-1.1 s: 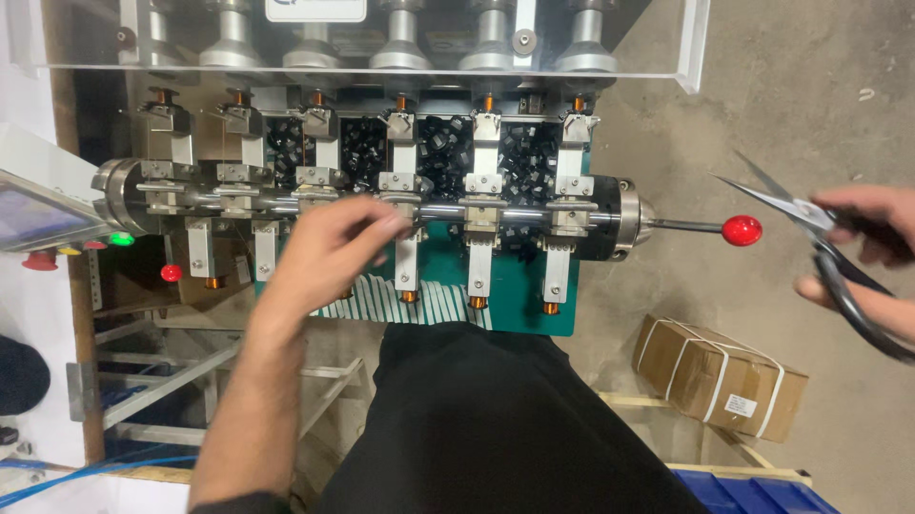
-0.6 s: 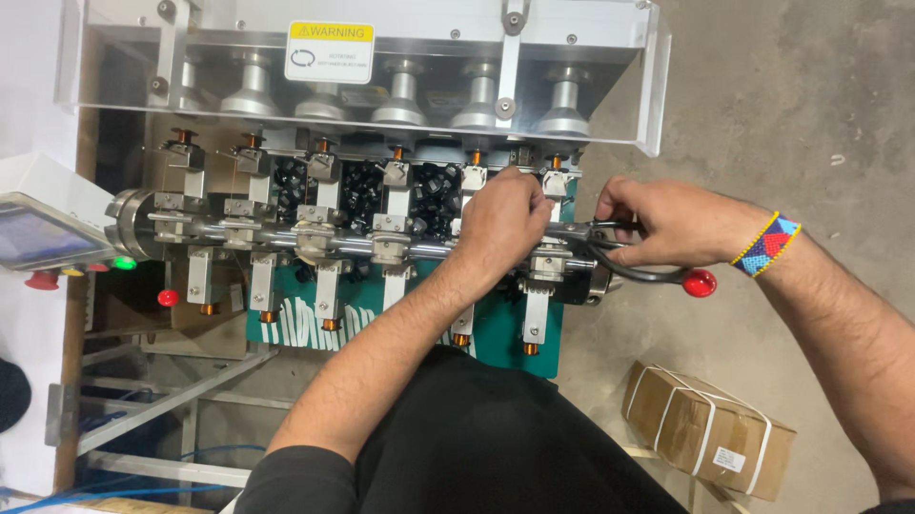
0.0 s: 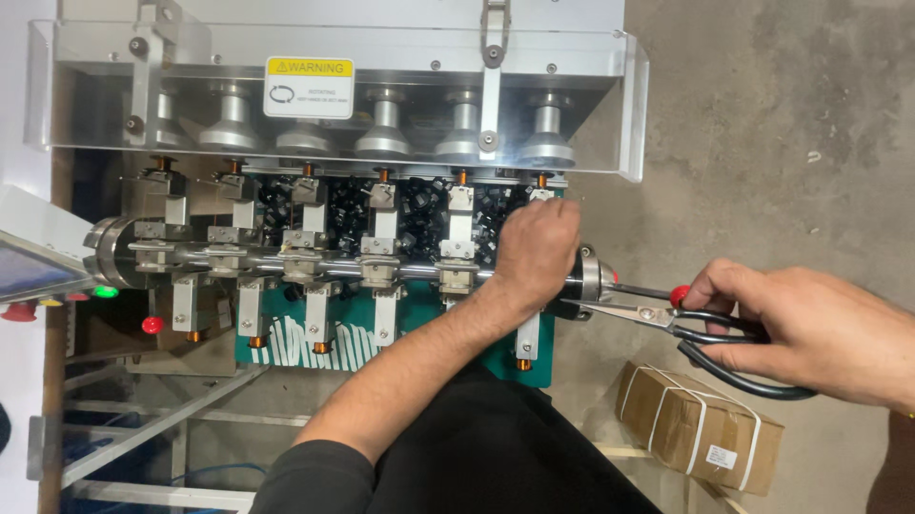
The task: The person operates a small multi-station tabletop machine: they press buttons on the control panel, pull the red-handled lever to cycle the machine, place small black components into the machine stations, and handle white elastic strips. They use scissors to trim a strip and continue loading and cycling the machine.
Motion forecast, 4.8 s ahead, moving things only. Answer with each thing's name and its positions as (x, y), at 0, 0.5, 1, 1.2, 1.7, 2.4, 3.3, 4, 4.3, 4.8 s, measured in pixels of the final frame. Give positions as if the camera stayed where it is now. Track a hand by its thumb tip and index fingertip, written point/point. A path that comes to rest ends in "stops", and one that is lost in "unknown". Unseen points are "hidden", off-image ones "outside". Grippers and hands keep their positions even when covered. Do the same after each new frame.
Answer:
black-handled metal scissors: (683, 326) (521, 263) (549, 325) (552, 333) (426, 263) (465, 314) (388, 299) (269, 249) (277, 292) (253, 259)
left hand: (571, 233)/(568, 223) (455, 204)/(438, 209) (474, 219)/(468, 220) (494, 223)/(488, 223) (387, 214)/(371, 214) (423, 214)/(414, 214) (337, 208)/(332, 212) (244, 208)/(236, 212) (235, 194)/(230, 196) (194, 194)/(197, 196)
right hand: (703, 351)/(698, 304) (533, 290)/(540, 235) (560, 345)/(556, 299) (565, 357)/(557, 312) (438, 291)/(442, 230) (475, 333)/(473, 289) (405, 322)/(395, 276) (276, 273)/(287, 219) (295, 313)/(288, 268) (258, 299)/(270, 234)

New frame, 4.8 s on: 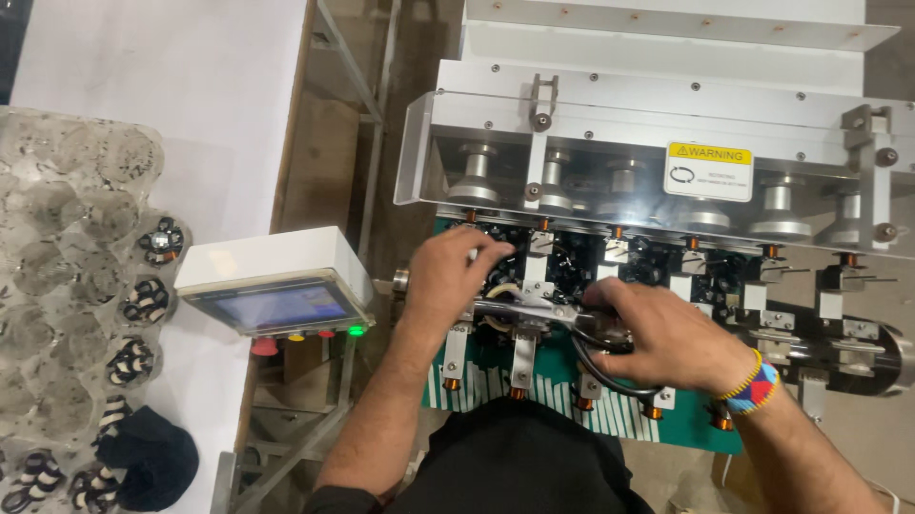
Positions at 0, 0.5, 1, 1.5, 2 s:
black-handled metal scissors: (575, 320) (505, 310) (623, 479) hidden hidden
left hand: (507, 252)/(494, 252) (453, 230)/(447, 231) (491, 256)/(488, 255) (602, 327)/(589, 324) (797, 430)/(812, 417)
right hand: (591, 361)/(588, 296) (529, 332)/(523, 292) (632, 488)/(630, 465) (682, 336)/(695, 318) (663, 458)/(658, 439)

